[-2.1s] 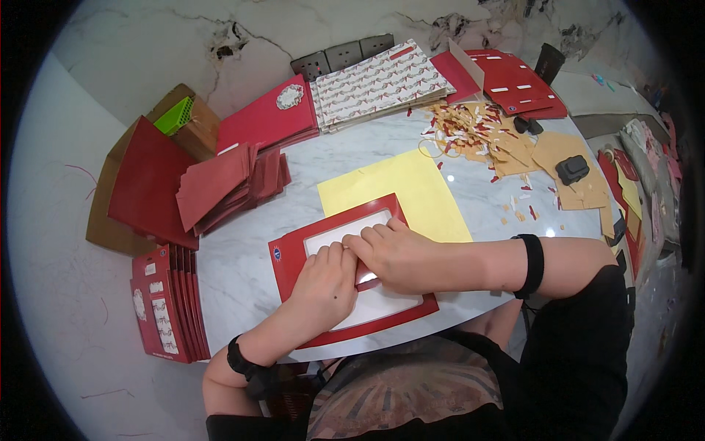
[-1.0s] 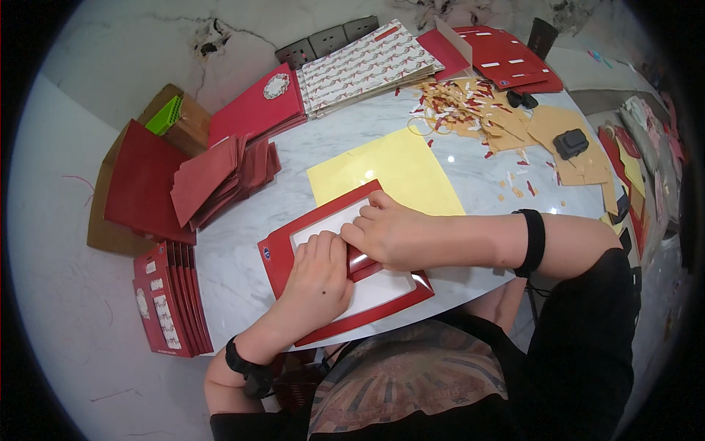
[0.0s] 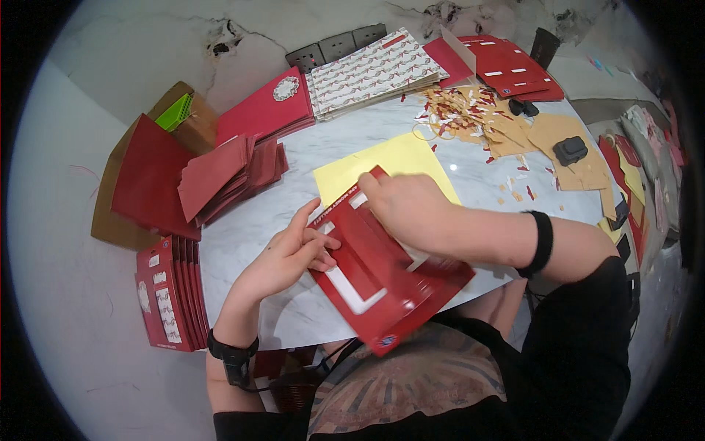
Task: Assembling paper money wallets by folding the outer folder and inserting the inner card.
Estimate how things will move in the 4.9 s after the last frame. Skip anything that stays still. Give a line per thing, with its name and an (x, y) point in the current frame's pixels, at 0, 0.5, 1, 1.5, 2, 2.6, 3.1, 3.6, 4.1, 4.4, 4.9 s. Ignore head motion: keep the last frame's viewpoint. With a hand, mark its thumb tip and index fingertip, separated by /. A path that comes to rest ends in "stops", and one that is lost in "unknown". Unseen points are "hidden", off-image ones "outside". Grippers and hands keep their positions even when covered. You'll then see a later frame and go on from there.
red packaging sleeve with two windows: (381, 261) (380, 245) (372, 235) (367, 241) (363, 239) (359, 238) (358, 236) (361, 236) (365, 232) (366, 229) (369, 227)
left hand: (319, 242)/(319, 202) (339, 261)/(349, 231) (336, 257)/(341, 223) (339, 263)/(338, 244) (336, 263)/(343, 226) (334, 259)/(341, 226) (337, 264)/(347, 233) (357, 285)/(351, 237) unknown
right hand: (373, 218)/(376, 198) (394, 251)/(376, 228) (379, 236)/(367, 224) (370, 243)/(352, 231) (374, 244)/(361, 232) (370, 241)/(360, 232) (390, 258)/(367, 230) (393, 291)/(372, 228) (418, 173)/(414, 162) (415, 184)/(416, 178) (415, 191)/(418, 177)

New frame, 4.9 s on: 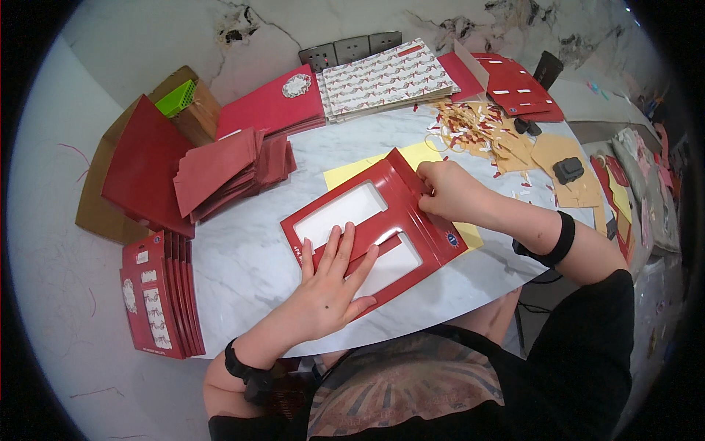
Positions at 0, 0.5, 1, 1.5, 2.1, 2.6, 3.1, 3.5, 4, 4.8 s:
red money wallet card with wreath: (272, 104) (272, 104) (272, 104) (272, 104) (272, 104) (274, 106) (309, 20) (287, 49) (262, 75) (312, 108)
right hand: (423, 200)/(425, 187) (434, 184)/(424, 186) (463, 152)/(459, 146) (458, 164)/(465, 159) (317, 114)/(337, 116) (335, 95)/(339, 92) (428, 18)/(422, 5) (403, 40)/(399, 34) (367, 73)/(369, 36) (329, 118)/(316, 99)

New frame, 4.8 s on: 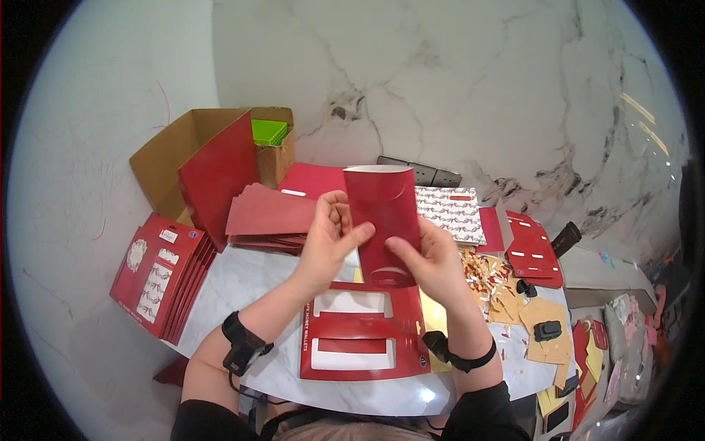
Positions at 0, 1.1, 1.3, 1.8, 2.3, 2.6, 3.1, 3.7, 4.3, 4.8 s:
red money wallet card with wreath: (383, 224) (479, 190) (484, 190) (486, 192) (461, 194) (416, 208) (400, 204) (338, 205) (296, 206) (312, 212)
red money wallet card with wreath: (316, 180) (316, 180) (316, 180) (316, 180) (316, 180) (316, 180) (316, 180) (316, 180) (316, 180) (336, 186)
small bunch of dull red envelopes: (270, 212) (280, 172) (292, 193) (294, 207) (280, 175) (360, 212) (369, 232) (371, 244) (257, 179) (264, 184)
left hand: (364, 222)/(358, 200) (259, 183)/(267, 177) (277, 213)/(283, 195) (279, 231)/(279, 222) (262, 165)/(256, 157) (325, 191)/(332, 188) (344, 206)/(350, 195) (353, 222)/(383, 217) (240, 160)/(261, 150) (251, 162)/(266, 154)
right hand: (393, 239)/(389, 219) (481, 201)/(483, 183) (483, 201)/(485, 182) (486, 201)/(488, 182) (459, 204)/(462, 184) (412, 220)/(410, 203) (387, 232)/(390, 216) (384, 233)/(378, 222) (386, 203)/(390, 209) (380, 202)/(387, 209)

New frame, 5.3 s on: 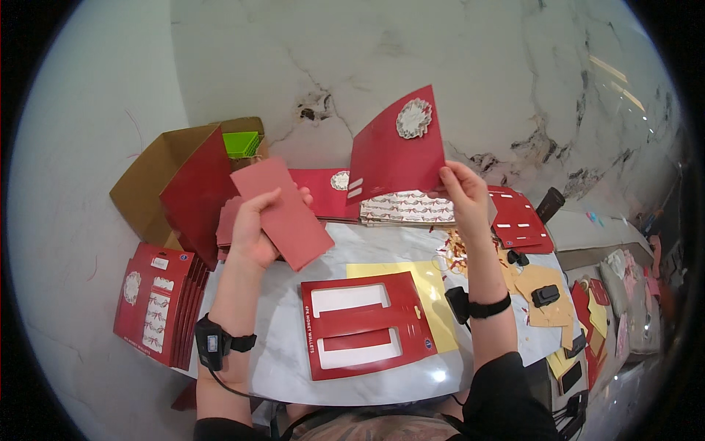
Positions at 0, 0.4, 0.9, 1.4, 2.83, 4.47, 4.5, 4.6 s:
red money wallet card with wreath: (397, 151) (398, 163) (364, 193) (363, 217) (375, 237) (358, 240) stops
small bunch of dull red envelopes: (283, 214) (312, 228) (349, 282) (357, 294) (285, 219) (347, 183) stops
left hand: (273, 189)/(285, 182) (306, 207)/(322, 194) (338, 235)/(340, 210) (355, 255)/(352, 216) (328, 241)/(345, 218) (352, 236)/(349, 214) (351, 234)/(347, 214) (350, 231)/(345, 214)
right hand: (442, 169)/(432, 165) (472, 183)/(461, 168) (399, 219)/(422, 176) (380, 243)/(387, 199) (388, 252)/(391, 202) (367, 257)/(376, 216) (367, 256)/(376, 219) (368, 256)/(374, 225)

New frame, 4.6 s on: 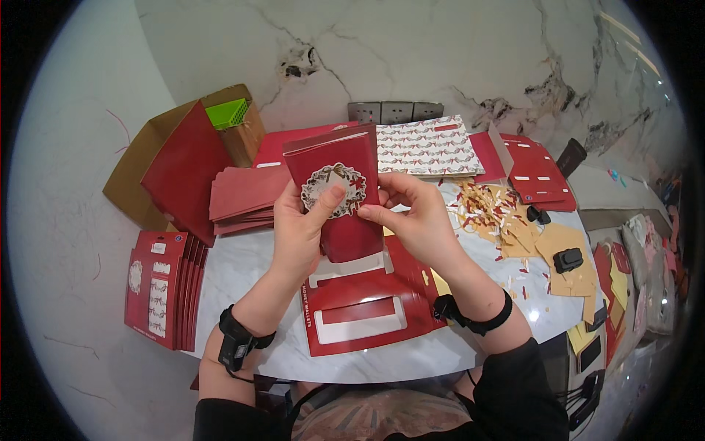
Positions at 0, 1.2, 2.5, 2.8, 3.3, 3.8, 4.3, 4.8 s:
red money wallet card with wreath: (336, 197) (387, 178) (390, 208) (366, 179) (364, 198) (370, 198) (363, 203) (381, 222)
small bunch of dull red envelopes: (331, 133) (410, 111) (395, 124) (366, 128) (362, 162) (369, 161) (376, 132) (389, 147)
left hand: (335, 186)/(331, 168) (364, 212)/(368, 184) (364, 232)/(379, 195) (356, 200)/(348, 165) (358, 215)/(350, 188) (360, 222)/(353, 211) (363, 225)/(383, 205) (382, 243)/(402, 231)
right hand: (362, 214)/(368, 178) (407, 158)/(404, 139) (402, 164)/(383, 148) (399, 161)/(388, 152) (390, 189)/(391, 182) (396, 194)/(396, 185) (396, 197)/(391, 196) (409, 167)/(403, 160)

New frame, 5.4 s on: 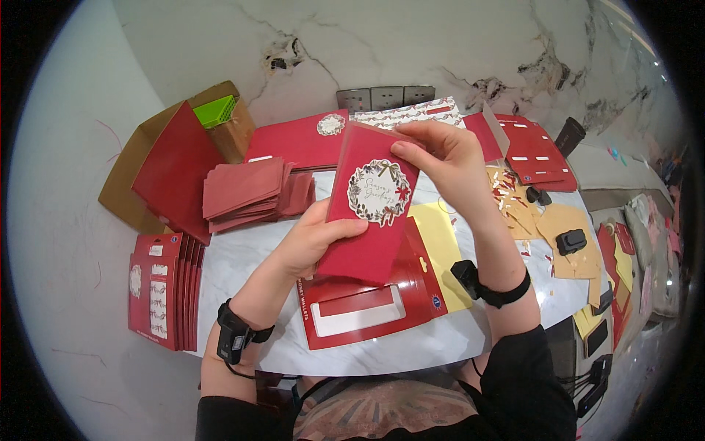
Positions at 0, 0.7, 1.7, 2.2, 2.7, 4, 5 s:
red money wallet card with wreath: (373, 204) (352, 202) (354, 218) (356, 219) (356, 214) (354, 211) (342, 198)
small bunch of dull red envelopes: (376, 128) hidden hidden hidden hidden (336, 138) (317, 124)
left hand: (364, 222)/(374, 200) (346, 199)/(358, 189) (341, 187)/(357, 186) (346, 191)/(359, 190) (344, 186)/(360, 183) (343, 191)/(357, 180) (334, 196)/(344, 177)
right hand: (401, 147)/(402, 129) (361, 205)/(354, 166) (366, 194)/(354, 178) (369, 181)/(355, 169) (372, 187)/(353, 167) (367, 196)/(347, 174) (383, 191)/(354, 160)

